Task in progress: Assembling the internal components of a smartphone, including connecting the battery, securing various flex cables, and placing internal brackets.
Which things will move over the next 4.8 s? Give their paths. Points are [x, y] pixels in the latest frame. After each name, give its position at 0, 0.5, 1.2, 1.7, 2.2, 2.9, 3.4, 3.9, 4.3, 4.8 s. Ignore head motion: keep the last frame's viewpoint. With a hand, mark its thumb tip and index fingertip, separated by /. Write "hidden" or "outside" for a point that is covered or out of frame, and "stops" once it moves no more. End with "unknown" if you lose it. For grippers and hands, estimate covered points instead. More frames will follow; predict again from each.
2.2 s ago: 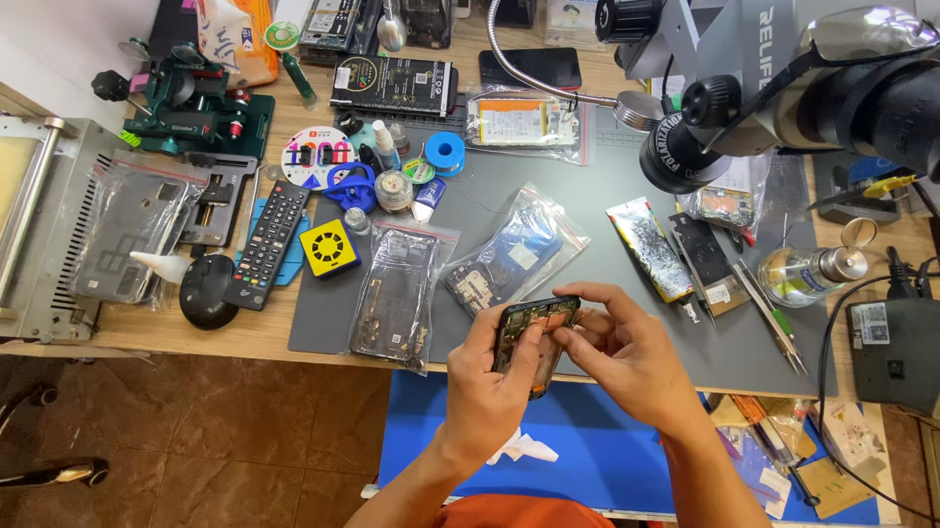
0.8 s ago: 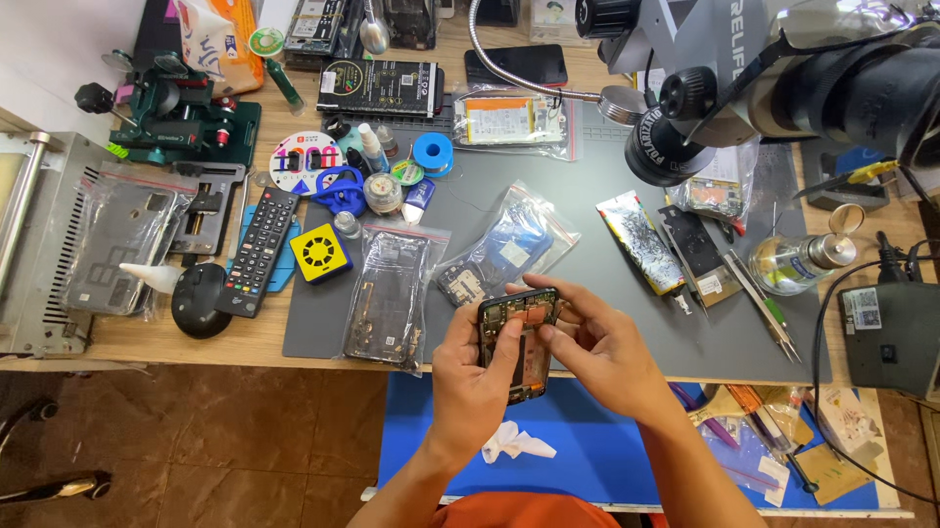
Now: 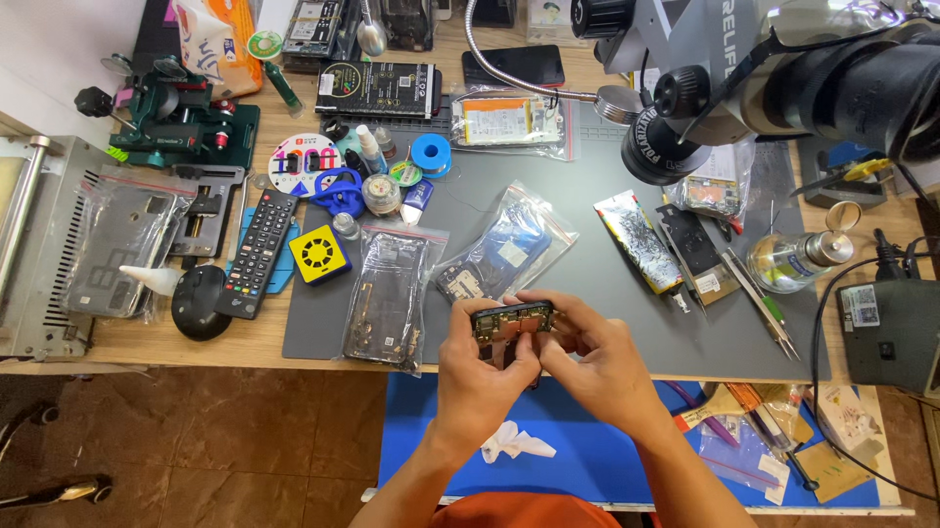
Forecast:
opened smartphone chassis: [511, 334] [515, 343] [557, 306] [585, 306] [561, 304] [524, 302] [517, 340] [509, 335] [519, 319] [507, 320]
phone battery with green pull tab: hidden hidden hidden [664, 56] [680, 127] [711, 261] [726, 330] [730, 218] [712, 199] [621, 168]
stereo microscope: [742, 70] [742, 70] [742, 70] [742, 70] [742, 70] [742, 70] [742, 70] [815, 37] [812, 23] outside
left hand: [532, 338]/[504, 313] [528, 342]/[506, 319] [551, 271]/[551, 254] [580, 283]/[569, 260] unknown
right hand: [544, 340]/[518, 300] [550, 344]/[525, 307] [704, 215]/[697, 189] [690, 100]/[682, 57] [668, 70]/[675, 58] [740, 267]/[747, 237] [769, 237]/[772, 196] [764, 134]/[774, 175] [743, 128]/[790, 189] [664, 109]/[690, 108]

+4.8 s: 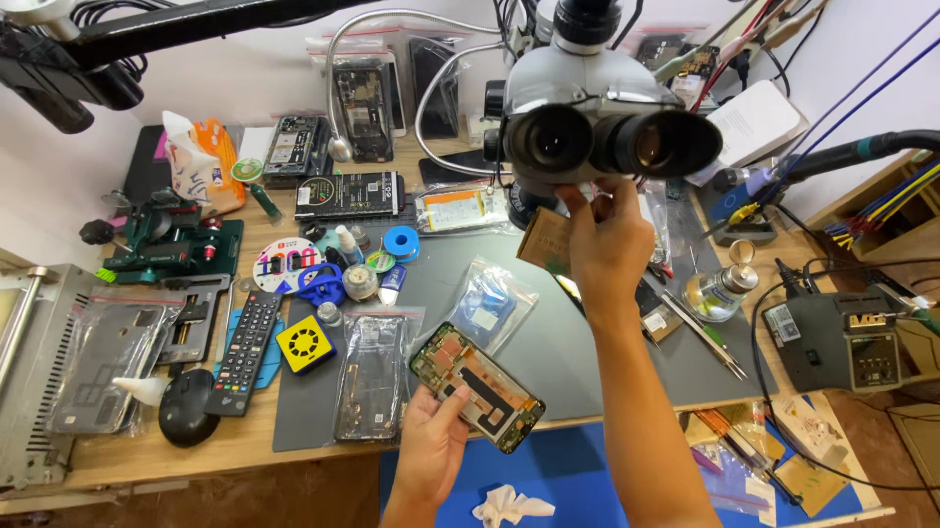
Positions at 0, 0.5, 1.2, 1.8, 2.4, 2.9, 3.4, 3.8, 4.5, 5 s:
opened smartphone chassis: [477, 387] [496, 389] [514, 388] [497, 377] [500, 405] [500, 403] [505, 408] [508, 409] [510, 404] [505, 413]
phone battery with green pull tab: [548, 242] [552, 294] [594, 447] [584, 405] [559, 392] [551, 403] stops
stereo microscope: [580, 110] [552, 157] stops
left hand: [462, 389]/[459, 359] [484, 393]/[479, 359] [511, 396]/[514, 369] [489, 363]/[490, 334] [493, 379]/[490, 353] [499, 380]/[496, 354] [505, 384]/[499, 360] [509, 391]/[505, 369] [514, 392]/[513, 386] [513, 376]/[496, 384]
right hand: [572, 194]/[591, 191] [567, 235]/[575, 235] [550, 381]/[564, 406] [561, 345]/[556, 365] [552, 351]/[557, 376] [527, 368]/[520, 362] [530, 369]/[525, 369] [533, 368]/[529, 370] [539, 372]/[546, 374] [530, 374]/[531, 373]

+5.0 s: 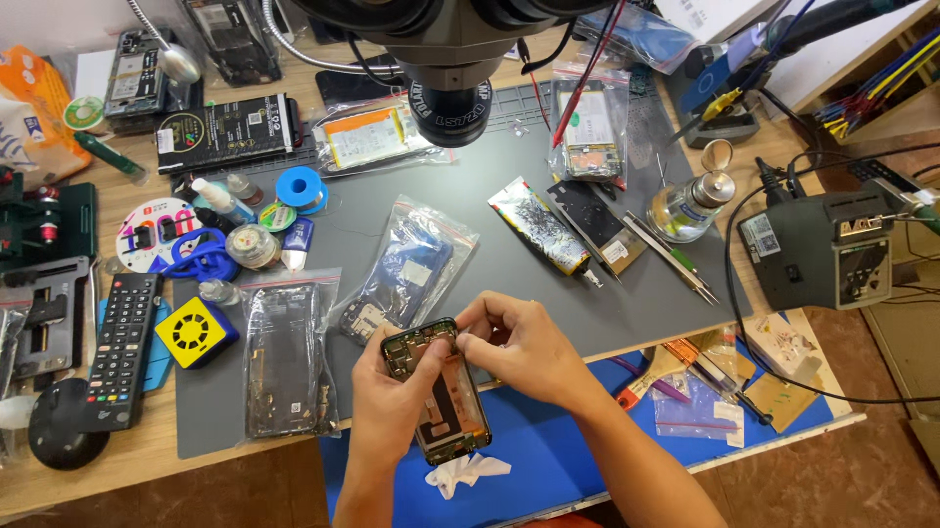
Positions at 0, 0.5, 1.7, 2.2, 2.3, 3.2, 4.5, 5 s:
opened smartphone chassis: [436, 389] [443, 386] [442, 381] [435, 390] [434, 390] [433, 392] [423, 366] [481, 337]
left hand: [443, 344]/[424, 355] [454, 341]/[427, 360] [460, 350]/[438, 356] [454, 353]/[431, 362] [452, 354]/[428, 364] [434, 340]/[414, 352] [415, 310]/[402, 304] [490, 283]/[468, 275]
right hand: [463, 340]/[464, 338] [471, 330]/[463, 325] [472, 335]/[472, 337] [462, 340]/[461, 343] [462, 339]/[458, 342] [456, 328]/[447, 320] [490, 387]/[482, 329] [597, 342]/[572, 296]

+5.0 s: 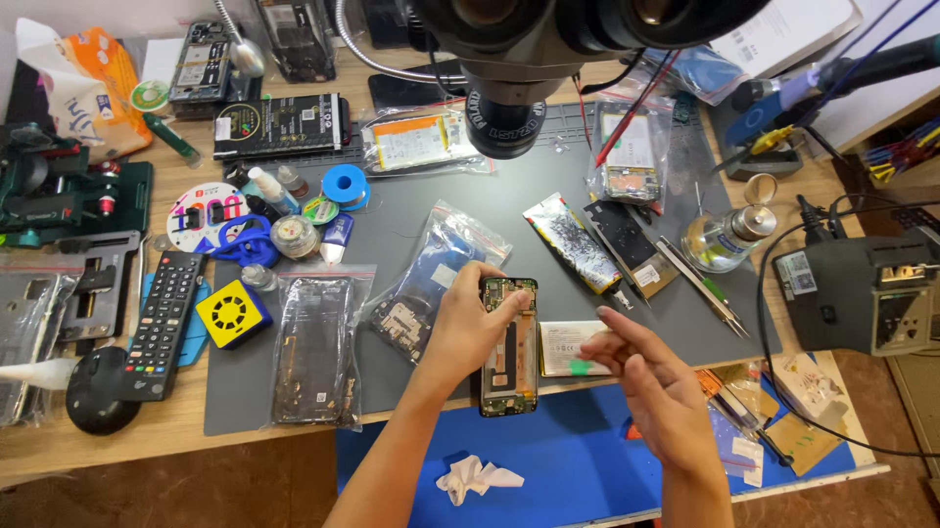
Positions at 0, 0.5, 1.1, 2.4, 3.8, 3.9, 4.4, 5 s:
left hand: [522, 294]/[500, 284] [515, 295]/[505, 269] [496, 296]/[510, 346] [510, 319]/[543, 308] [596, 331]/[626, 322] [592, 320]/[618, 347] [626, 322]/[656, 324] [643, 330]/[652, 321]
right hand: [628, 361]/[604, 314] [643, 319]/[566, 289] [506, 412]/[495, 335] [536, 409]/[501, 317] [626, 408]/[593, 318] [621, 406]/[597, 321] [647, 394]/[602, 312] [695, 353]/[678, 331]

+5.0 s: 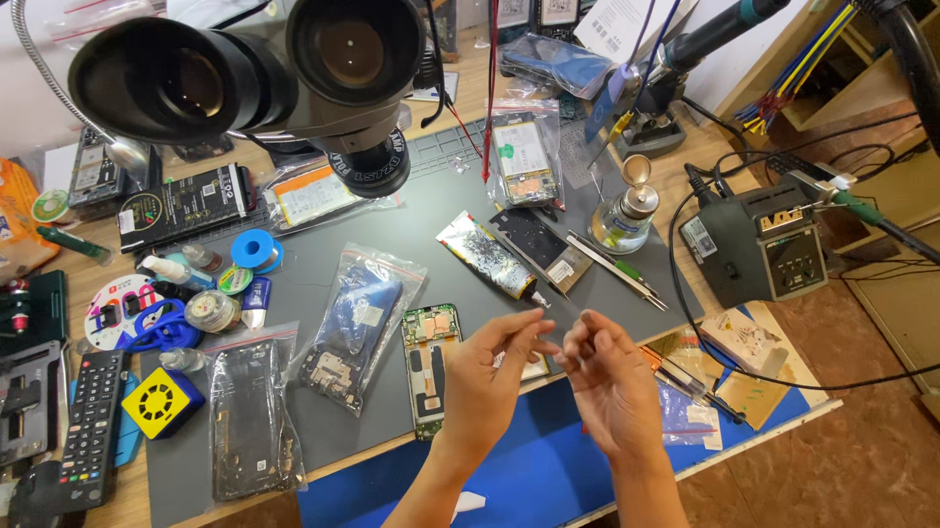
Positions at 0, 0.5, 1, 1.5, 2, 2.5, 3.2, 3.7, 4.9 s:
left hand: [534, 332]/[544, 321] [542, 348]/[550, 347] [542, 351]/[552, 342] [507, 328]/[508, 307] [508, 320]/[510, 313] [497, 333]/[495, 328] [513, 330]/[520, 315] [522, 331]/[520, 321] [506, 342]/[502, 340]
right hand: [601, 340]/[584, 322] [569, 344]/[572, 346] [580, 317]/[577, 358] [546, 330]/[533, 302] [526, 344]/[514, 309] [521, 353]/[504, 324] [570, 333]/[542, 322] [560, 349]/[531, 320] [571, 354]/[522, 333]

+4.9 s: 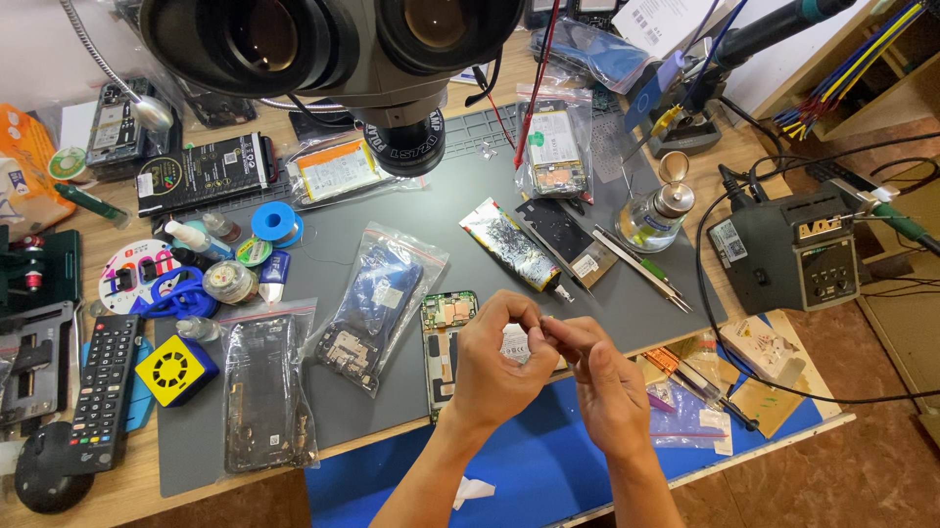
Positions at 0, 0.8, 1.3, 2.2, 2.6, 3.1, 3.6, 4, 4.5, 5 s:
metal tweezers: [639, 268] [639, 268] [633, 264] [467, 349] [463, 330] stops
left hand: [536, 331]/[533, 329] [557, 338]/[551, 343] [546, 338]/[550, 348] [478, 348]/[483, 321] [471, 340]/[470, 313] [470, 340]/[471, 314] [469, 342]/[474, 316] [478, 345]/[477, 322] [468, 342]/[479, 312] [478, 343]/[484, 323]
right hand: [602, 347]/[549, 323] [661, 292]/[671, 280] [662, 303]/[661, 299] [635, 328]/[533, 294] [610, 335]/[512, 303] [599, 343]/[508, 308] [594, 346]/[505, 309] [595, 344]/[506, 308] [593, 337]/[506, 305] [590, 335]/[505, 305]

